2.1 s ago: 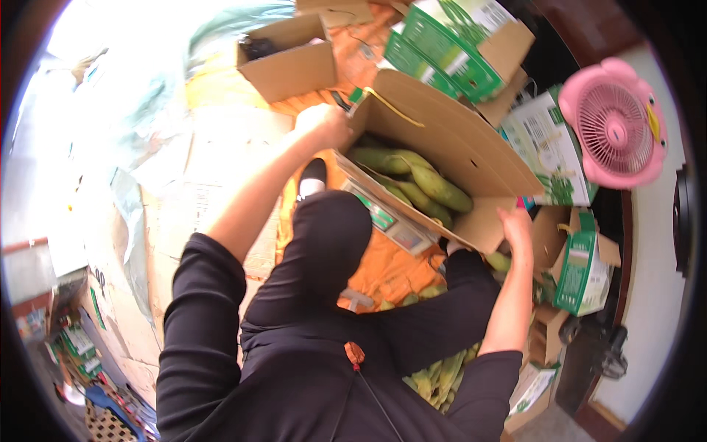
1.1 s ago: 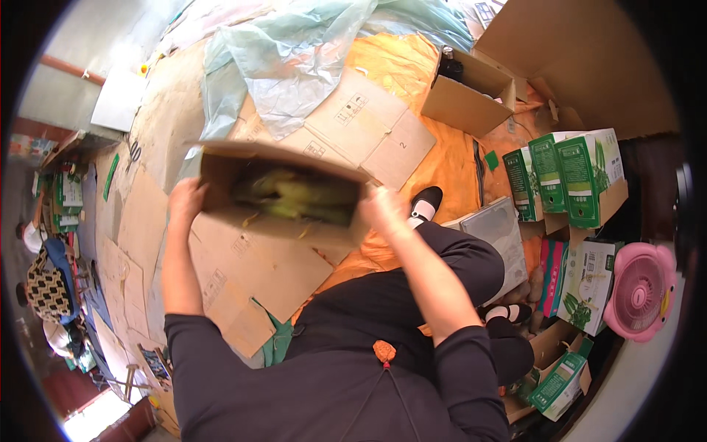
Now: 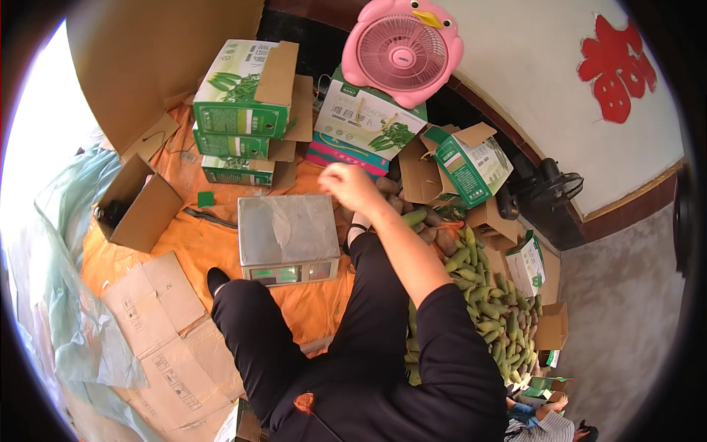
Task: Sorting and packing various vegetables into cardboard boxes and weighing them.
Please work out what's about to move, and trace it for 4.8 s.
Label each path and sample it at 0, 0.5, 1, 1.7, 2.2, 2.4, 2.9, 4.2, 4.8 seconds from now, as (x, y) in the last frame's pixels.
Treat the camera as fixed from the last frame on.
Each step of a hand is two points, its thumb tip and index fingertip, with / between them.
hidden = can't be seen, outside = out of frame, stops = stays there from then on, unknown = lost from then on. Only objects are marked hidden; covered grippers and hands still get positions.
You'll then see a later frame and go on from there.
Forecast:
green and white carton with yellow handles: (470, 164) (470, 162) (470, 163) (463, 167) (476, 200) (492, 190) (450, 167) (268, 196) (256, 204)
left hand: (118, 407)/(112, 401) (195, 302)/(194, 286) (191, 317)/(187, 302) (192, 319)/(189, 309) (183, 318)/(181, 308) (180, 318)/(178, 309) (172, 325)/(171, 317) (212, 235)/(193, 224) (186, 236)/(182, 226)
right hand: (322, 180)/(323, 181) (434, 159)/(440, 152) (441, 145)/(439, 133) (465, 184)/(464, 187) (512, 196)/(512, 191) (534, 194)/(535, 192) (513, 174)/(516, 172) (226, 260)/(219, 233) (227, 262)/(215, 235)

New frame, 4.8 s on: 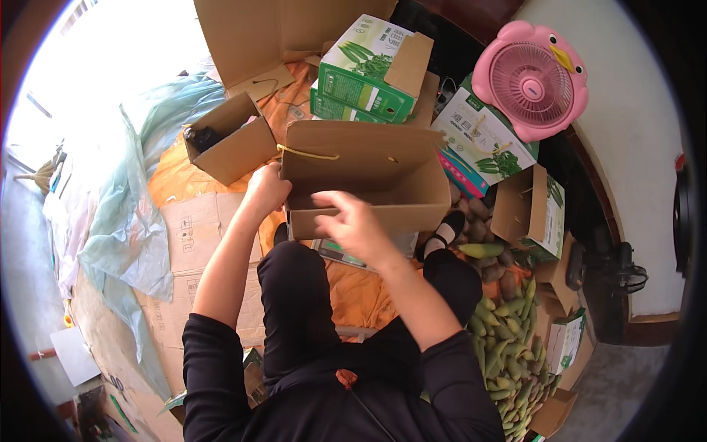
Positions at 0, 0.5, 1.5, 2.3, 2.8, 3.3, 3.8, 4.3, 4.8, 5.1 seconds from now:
green and white carton with yellow handles: (365, 182) (365, 183) (375, 186) (402, 193) (395, 200) (402, 199) (394, 199) stops
green radish with a thin root: hidden hidden hidden hidden hidden hidden hidden hidden (514, 257) (401, 188)
left hand: (284, 185)/(283, 174) (288, 183)/(284, 173) (340, 197)/(337, 185) (343, 223)/(348, 210) (337, 221)/(337, 215) (345, 217)/(343, 209) (339, 219)/(338, 211) (340, 220)/(342, 217) stops
right hand: (320, 226)/(317, 196) (401, 229)/(400, 224) (401, 233)/(403, 230) (431, 236)/(428, 238) (467, 224)/(467, 212) (467, 330)/(466, 333) (406, 347)/(419, 336) (419, 342)/(423, 334) (512, 286)/(521, 263) (432, 227)/(434, 196)

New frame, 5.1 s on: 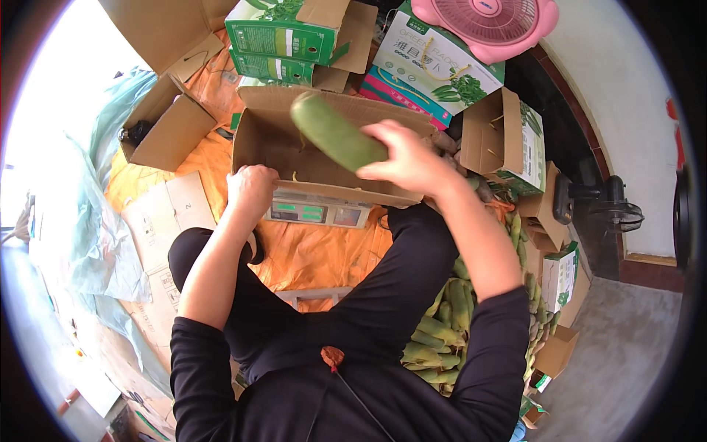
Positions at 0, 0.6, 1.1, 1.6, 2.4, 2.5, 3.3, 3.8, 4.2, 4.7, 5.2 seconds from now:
green radish with a thin root: (335, 133) (326, 164) (320, 182) stops
dark green radish: (457, 304) (457, 304) (457, 304) (455, 299) (470, 263) (478, 234) (292, 164) stops
left hand: (270, 186)/(274, 184) (268, 185)/(270, 180) (260, 184)/(263, 176) (258, 185)/(260, 175) (269, 188)/(272, 184) (268, 188)/(270, 186) (268, 197)/(274, 191) (261, 190)/(266, 185) stops
right hand: (364, 173)/(364, 135) (288, 177)/(288, 156) (462, 262)/(465, 258) (453, 317)/(468, 312) (464, 284)/(475, 278) (473, 263)/(486, 252) (311, 176)/(320, 151) (392, 143)/(392, 125) (454, 274)/(458, 272) (417, 323)/(417, 315) (431, 315)/(441, 301)

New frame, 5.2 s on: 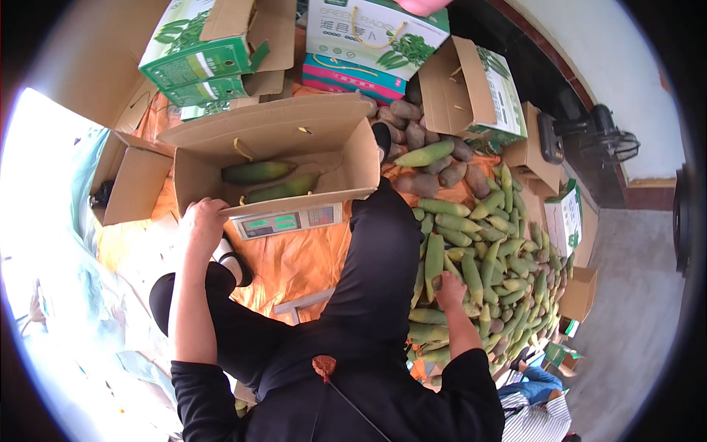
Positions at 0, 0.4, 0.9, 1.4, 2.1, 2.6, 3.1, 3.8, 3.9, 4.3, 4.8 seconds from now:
large green radish with a pale tip: hidden (474, 213) (349, 139) (308, 162) stops
yellowish green radish: hidden hidden hidden hidden hidden hidden hidden (484, 207) (480, 189) (356, 160) (312, 185)
right hand: (436, 294)/(443, 277) (485, 224)/(507, 210) (367, 141)/(389, 114) (421, 158)/(429, 150) (429, 321)/(428, 318) (407, 308)/(410, 310) (424, 296)/(423, 298) (508, 221)/(510, 227) (522, 203)/(524, 213) (386, 148)/(396, 146) (381, 145)/(384, 145)

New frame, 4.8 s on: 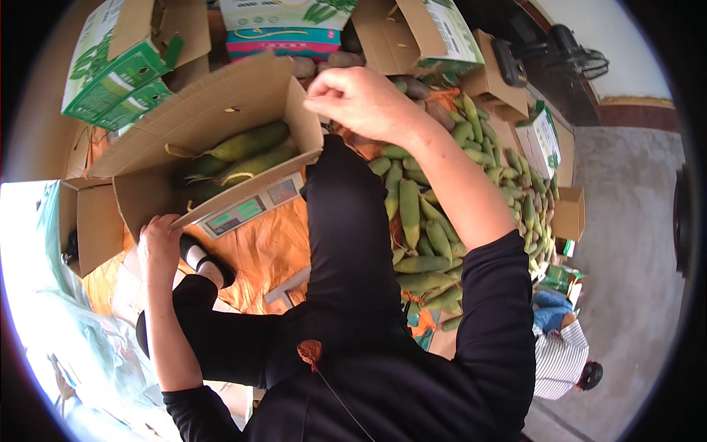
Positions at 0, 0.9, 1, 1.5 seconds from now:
right hand: (311, 103)/(317, 101) (445, 268)/(446, 266) (441, 262)/(446, 268) (442, 251)/(445, 254)

